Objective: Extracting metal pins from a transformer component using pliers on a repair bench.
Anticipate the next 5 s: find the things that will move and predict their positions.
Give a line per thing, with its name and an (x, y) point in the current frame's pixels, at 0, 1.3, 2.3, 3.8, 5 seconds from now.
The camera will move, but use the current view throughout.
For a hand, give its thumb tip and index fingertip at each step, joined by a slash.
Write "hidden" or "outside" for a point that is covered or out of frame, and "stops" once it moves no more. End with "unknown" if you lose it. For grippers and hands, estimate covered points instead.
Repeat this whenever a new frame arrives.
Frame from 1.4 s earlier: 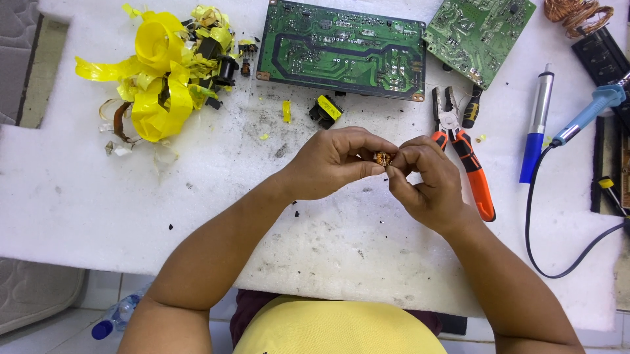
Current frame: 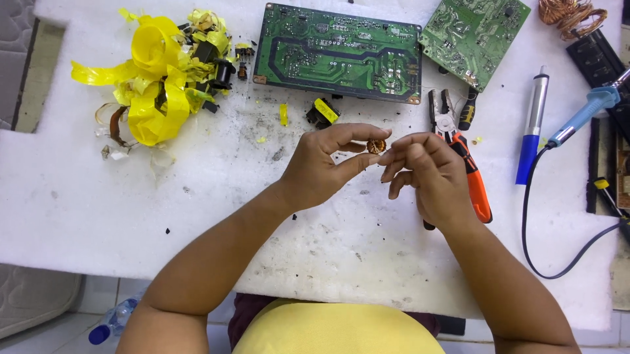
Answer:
small copper-wound toroidal coil: (376, 147) (384, 158) (374, 151) (378, 151) (388, 168)
left hand: (378, 157)/(385, 131) (382, 166)/(392, 142) (370, 154)/(381, 138) (377, 162)/(388, 136) (387, 177)/(398, 153)
right hand: (410, 147)/(395, 147) (392, 161)/(388, 157) (380, 160)/(383, 152) (387, 161)/(384, 156) (395, 172)/(391, 175)

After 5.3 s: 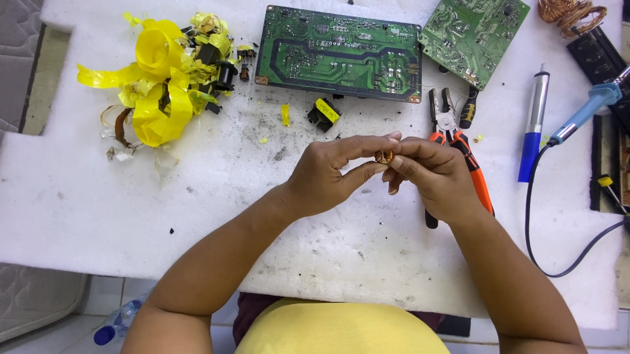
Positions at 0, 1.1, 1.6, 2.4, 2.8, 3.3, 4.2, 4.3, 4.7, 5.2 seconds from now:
small copper-wound toroidal coil: (384, 156) (389, 164) (389, 164) (383, 155) (377, 154) (379, 157) (372, 139) (368, 135) (379, 147) (385, 156)
left hand: (383, 166)/(395, 141) (385, 171)/(397, 152) (385, 172)/(397, 153) (380, 162)/(388, 141) (376, 157)/(381, 142) (378, 157)/(386, 144) (368, 148)/(377, 128) (366, 145)/(374, 124) (379, 156)/(389, 134) (384, 163)/(395, 143)
right hand: (394, 162)/(384, 158) (398, 161)/(393, 164) (396, 161)/(392, 165) (390, 161)/(388, 162) (392, 154)/(385, 151) (381, 164)/(388, 163) (399, 187)/(384, 197) (404, 171)/(381, 195) (393, 159)/(392, 154) (393, 160)/(391, 157)

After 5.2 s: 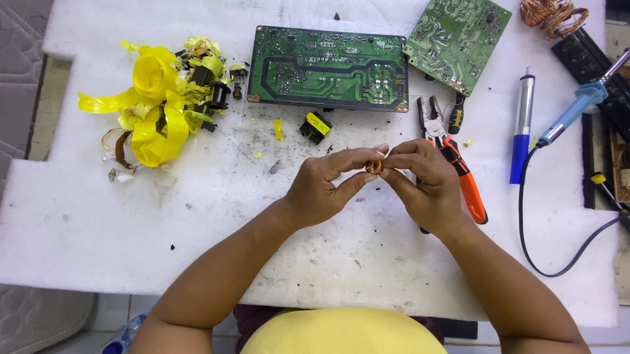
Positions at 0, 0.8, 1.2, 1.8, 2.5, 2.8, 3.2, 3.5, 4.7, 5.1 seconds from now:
small copper-wound toroidal coil: (374, 166) (366, 157) (370, 165) (364, 155) (370, 159) (368, 156) (375, 166) (364, 151) (372, 162) (368, 159)
left hand: (373, 174)/(382, 154) (365, 165)/(372, 143) (369, 173)/(377, 154) (361, 163)/(369, 145) (367, 171)/(374, 149) (366, 167)/(373, 142) (371, 174)/(379, 153) (361, 159)/(368, 137) (370, 169)/(378, 149) (365, 168)/(373, 146)
right hand: (384, 170)/(381, 167) (392, 158)/(384, 156) (386, 176)/(392, 151) (388, 195)/(371, 196) (389, 167)/(390, 157) (387, 168)/(382, 160) (383, 167)/(377, 167) (388, 161)/(384, 157) (382, 165)/(379, 158) (382, 167)/(387, 154)

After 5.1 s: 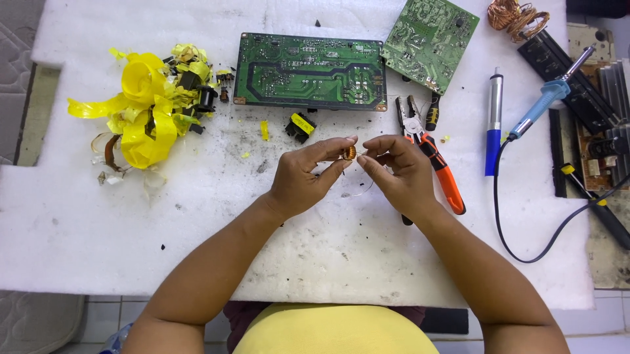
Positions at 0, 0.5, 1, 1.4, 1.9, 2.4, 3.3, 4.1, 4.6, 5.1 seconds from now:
small copper-wound toroidal coil: (348, 152) (350, 156) (349, 151) (354, 157) (346, 156) (325, 130) (350, 151) (349, 157) (293, 139) (321, 126)
left hand: (346, 160)/(352, 139) (349, 164)/(353, 144) (349, 161)/(351, 140) (352, 165)/(357, 147) (348, 161)/(348, 149) (326, 143)/(326, 125) (349, 162)/(352, 141) (347, 165)/(350, 145) (292, 148)/(295, 127) (319, 136)/(322, 117)
right hand: (363, 161)/(367, 148) (360, 156)/(360, 153) (369, 155)/(366, 151) (363, 158)/(363, 155) (352, 169)/(355, 158) (394, 160)/(378, 191) (369, 157)/(366, 151) (359, 159)/(359, 160) (321, 159)/(309, 141) (334, 152)/(325, 136)

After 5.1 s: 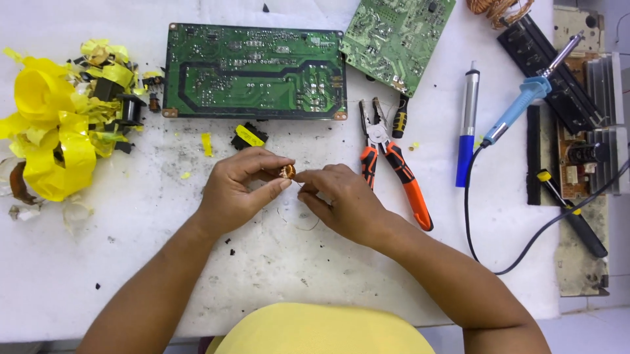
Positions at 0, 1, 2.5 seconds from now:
small copper-wound toroidal coil: (287, 171) (301, 179) (274, 169)
left hand: (286, 183)/(289, 160) (304, 188)/(309, 169) (272, 178)/(276, 163)
right hand: (305, 194)/(294, 177) (324, 207)/(316, 185) outside

